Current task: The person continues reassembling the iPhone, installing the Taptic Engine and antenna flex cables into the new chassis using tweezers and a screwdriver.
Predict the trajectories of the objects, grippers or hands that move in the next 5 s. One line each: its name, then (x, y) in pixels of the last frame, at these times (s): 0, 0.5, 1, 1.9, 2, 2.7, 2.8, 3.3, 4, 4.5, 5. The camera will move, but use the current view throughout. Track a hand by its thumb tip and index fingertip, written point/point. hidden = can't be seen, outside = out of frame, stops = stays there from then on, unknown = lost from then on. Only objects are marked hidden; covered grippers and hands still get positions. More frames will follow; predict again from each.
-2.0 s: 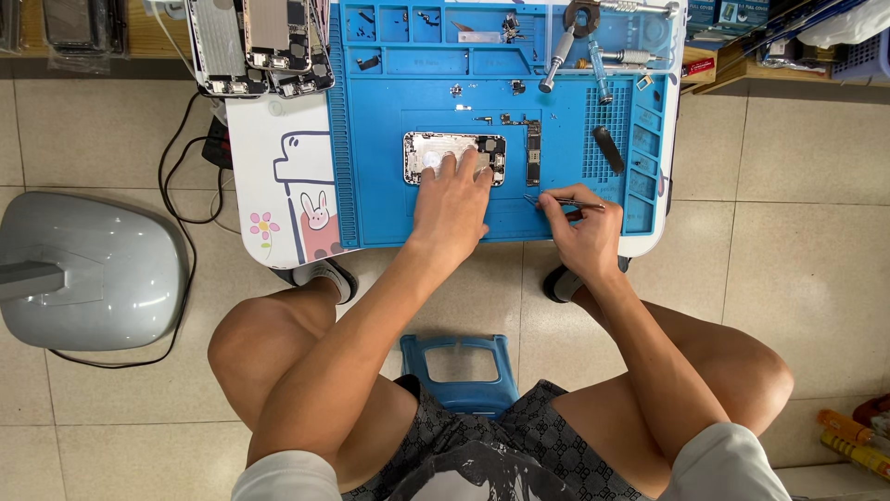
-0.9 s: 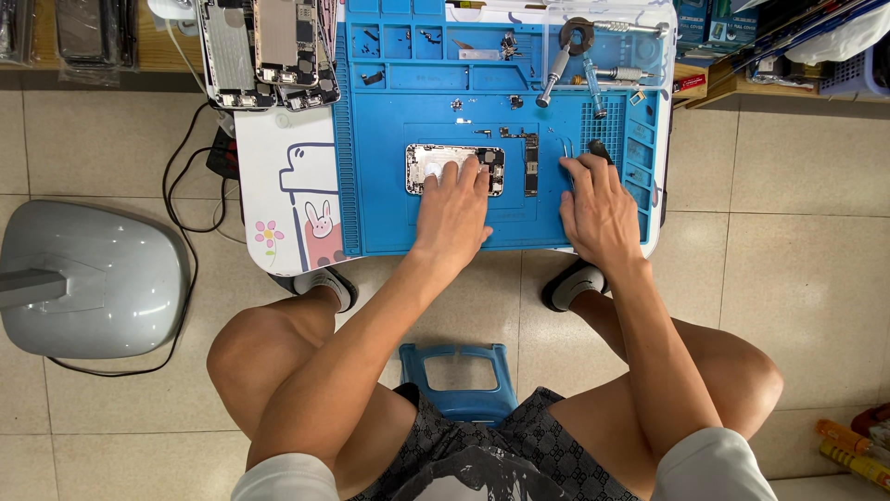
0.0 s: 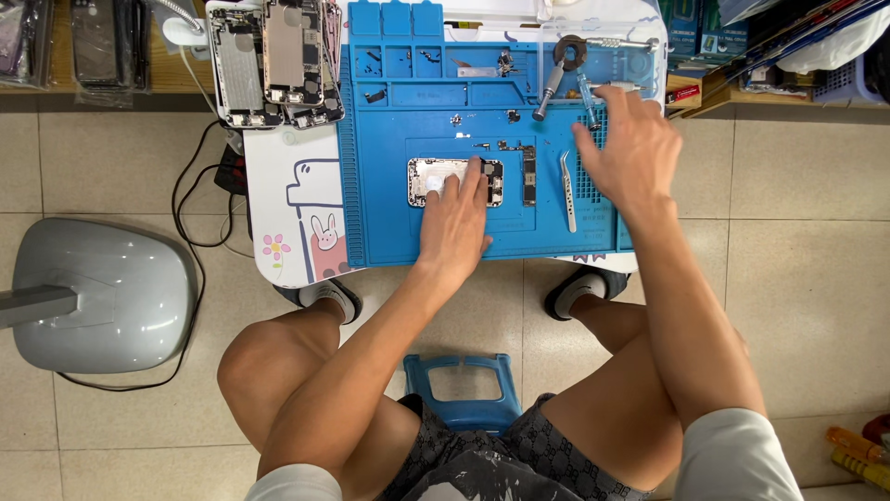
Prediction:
blue precision screwdriver: (587, 102) (597, 81) (537, 149) (514, 167) (515, 167) (514, 170) (513, 170) (515, 170) (515, 170) (513, 171) (496, 163)
right hand: (575, 121)/(601, 94) (598, 84)/(600, 76) (537, 139)/(544, 141) (508, 163)/(515, 162) (509, 164)/(514, 163) (506, 167)/(513, 168) (505, 169)/(513, 168) (506, 168)/(513, 167) (506, 167)/(514, 168) (509, 167)/(510, 160) (497, 163)/(491, 153)

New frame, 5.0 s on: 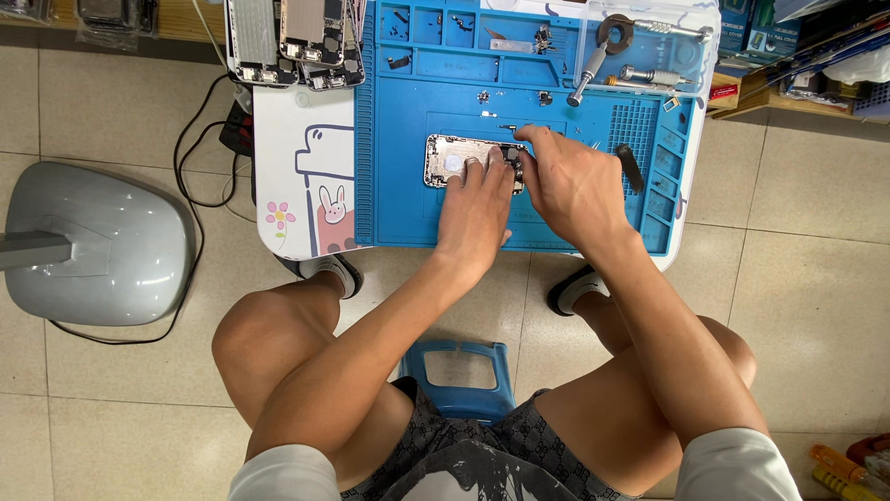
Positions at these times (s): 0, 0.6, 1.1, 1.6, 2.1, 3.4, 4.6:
blue precision screwdriver: (526, 147) (530, 146) (525, 152) (529, 153) (525, 151) (542, 162) (623, 135)
left hand: (505, 234)/(507, 170) (504, 232)/(504, 172) (504, 232)/(504, 172) (504, 232)/(505, 172) (504, 232)/(505, 172) (505, 232)/(504, 172) (551, 155)/(556, 135)
right hand: (527, 147)/(521, 136) (534, 147)/(531, 137) (527, 150)/(524, 141) (529, 148)/(529, 142) (527, 150)/(521, 141) (531, 160)/(532, 149) (623, 120)/(632, 121)

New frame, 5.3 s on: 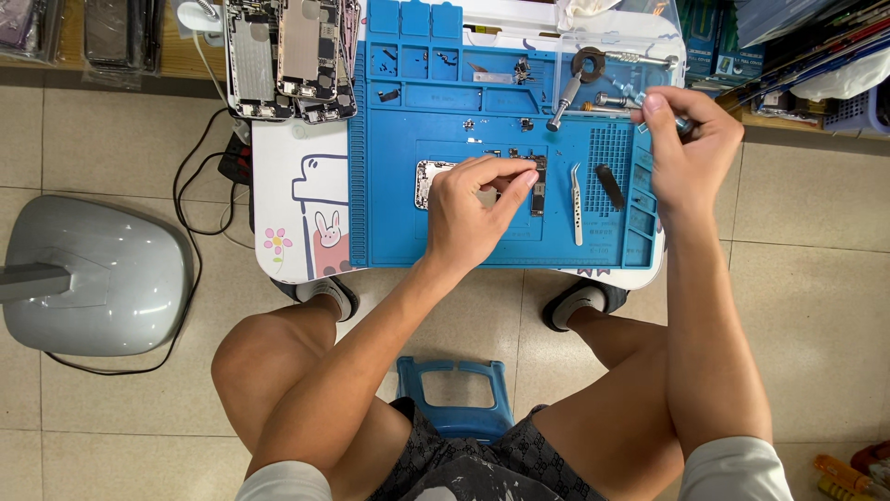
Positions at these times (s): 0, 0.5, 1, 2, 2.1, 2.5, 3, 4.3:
curved metal tweezers: (577, 205) (577, 205) (577, 205) (579, 216) (597, 215) (657, 207) (643, 205) (622, 213)
blue precision screwdriver: (654, 117) (610, 105) (604, 116) stops
left hand: (531, 175)/(534, 168) (528, 178)/(536, 174) (520, 182)/(528, 176) (534, 187)/(544, 185) (535, 189)/(544, 187) (538, 195)/(546, 191) (546, 194)/(553, 192) (536, 210)/(545, 186)
right hand: (649, 95)/(644, 91) (611, 101)/(615, 95) (624, 105)/(622, 102) (593, 196)/(573, 191) (610, 204)/(596, 188) (627, 189)/(639, 184) (613, 193)/(596, 198) (590, 202)/(582, 202)

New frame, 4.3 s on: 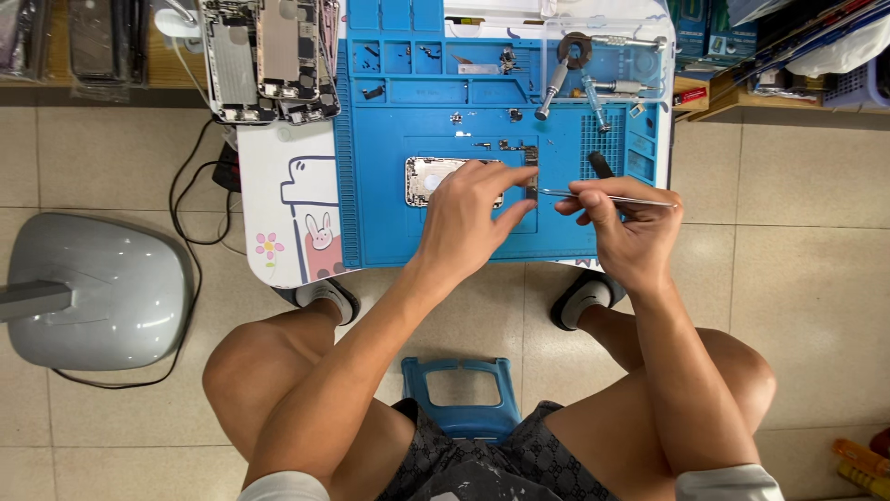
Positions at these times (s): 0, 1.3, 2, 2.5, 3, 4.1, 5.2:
curved metal tweezers: (612, 198) (561, 233) (577, 219) (551, 192) (559, 146) (558, 172) (547, 170)
left hand: (527, 201)/(534, 175) (479, 230)/(469, 181) (485, 229)/(473, 177) (495, 221)/(470, 173) (479, 196)/(464, 170) (485, 175)/(474, 170) (478, 183)/(470, 166)
right hand: (581, 189)/(573, 190) (544, 217)/(537, 224) (568, 203)/(553, 206) (527, 181)/(522, 188) (533, 144)/(530, 148) (540, 175)/(536, 178) (530, 173)/(530, 173)

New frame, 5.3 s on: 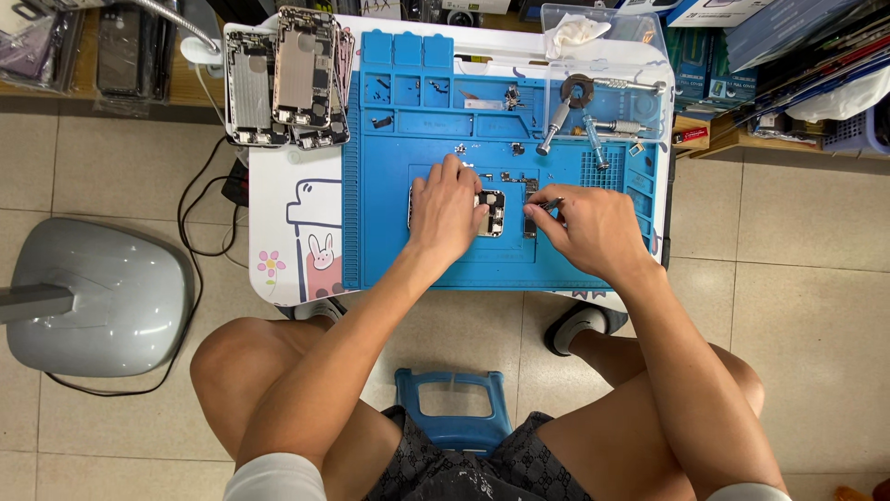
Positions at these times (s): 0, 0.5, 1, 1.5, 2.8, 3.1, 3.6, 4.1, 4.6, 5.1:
curved metal tweezers: (547, 203) (544, 202) (541, 200) (535, 191) (515, 186) (509, 187) (515, 186) (527, 176) (537, 180) (554, 177)
small black phone component with flex cable: hidden hidden (490, 199) (494, 199) (489, 199) (488, 199) (487, 199) (491, 187) (498, 184) (518, 180)
left hand: (482, 209)/(474, 194) (483, 214)/(476, 197) (483, 214)/(479, 198) (480, 211)/(485, 194) (476, 209)/(485, 209) (478, 209)/(486, 213) (469, 214)/(475, 204) (488, 202)/(489, 193) (491, 194)/(495, 186) (491, 202)/(496, 200)
right hand: (531, 205)/(532, 205) (527, 203)/(529, 203) (527, 203)/(527, 203) (520, 190)/(520, 190) (502, 200)/(506, 198) (503, 198)/(504, 198) (502, 196)/(502, 198) (505, 184)/(504, 187) (512, 183)/(513, 186) (533, 176)/(527, 184)

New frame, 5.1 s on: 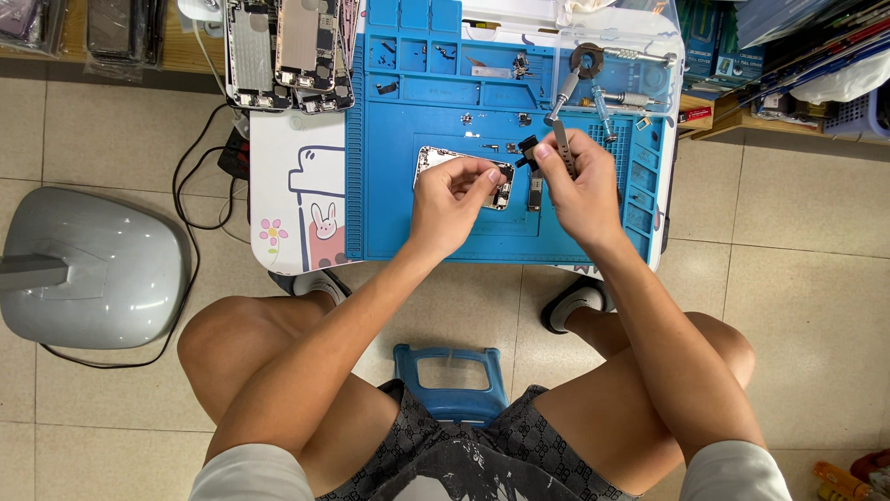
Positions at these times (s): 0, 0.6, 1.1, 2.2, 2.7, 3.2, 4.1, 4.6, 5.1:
curved metal tweezers: (563, 146) (543, 167) (527, 178) (547, 169) (590, 169) (591, 172) (552, 185) (558, 180) (588, 148)
small black phone component with flex cable: (527, 149) (504, 167) (501, 170) (511, 154) (506, 154) (502, 158) (497, 168) (497, 168) (485, 155)
left hand: (499, 172)/(504, 169) (500, 176)/(502, 167) (493, 179)/(498, 167) (506, 163)/(502, 150) (499, 160)/(500, 148) (500, 163)/(507, 148) (497, 172)/(501, 152) (500, 172)/(505, 152) (496, 160)/(502, 141)
right hand: (542, 145)/(535, 154) (516, 165)/(514, 172) (515, 171)/(517, 172) (515, 164)/(512, 171) (636, 140)/(563, 159) (641, 147)/(559, 168) (529, 179)/(526, 179) (537, 166)/(531, 173) (600, 136)/(567, 134)

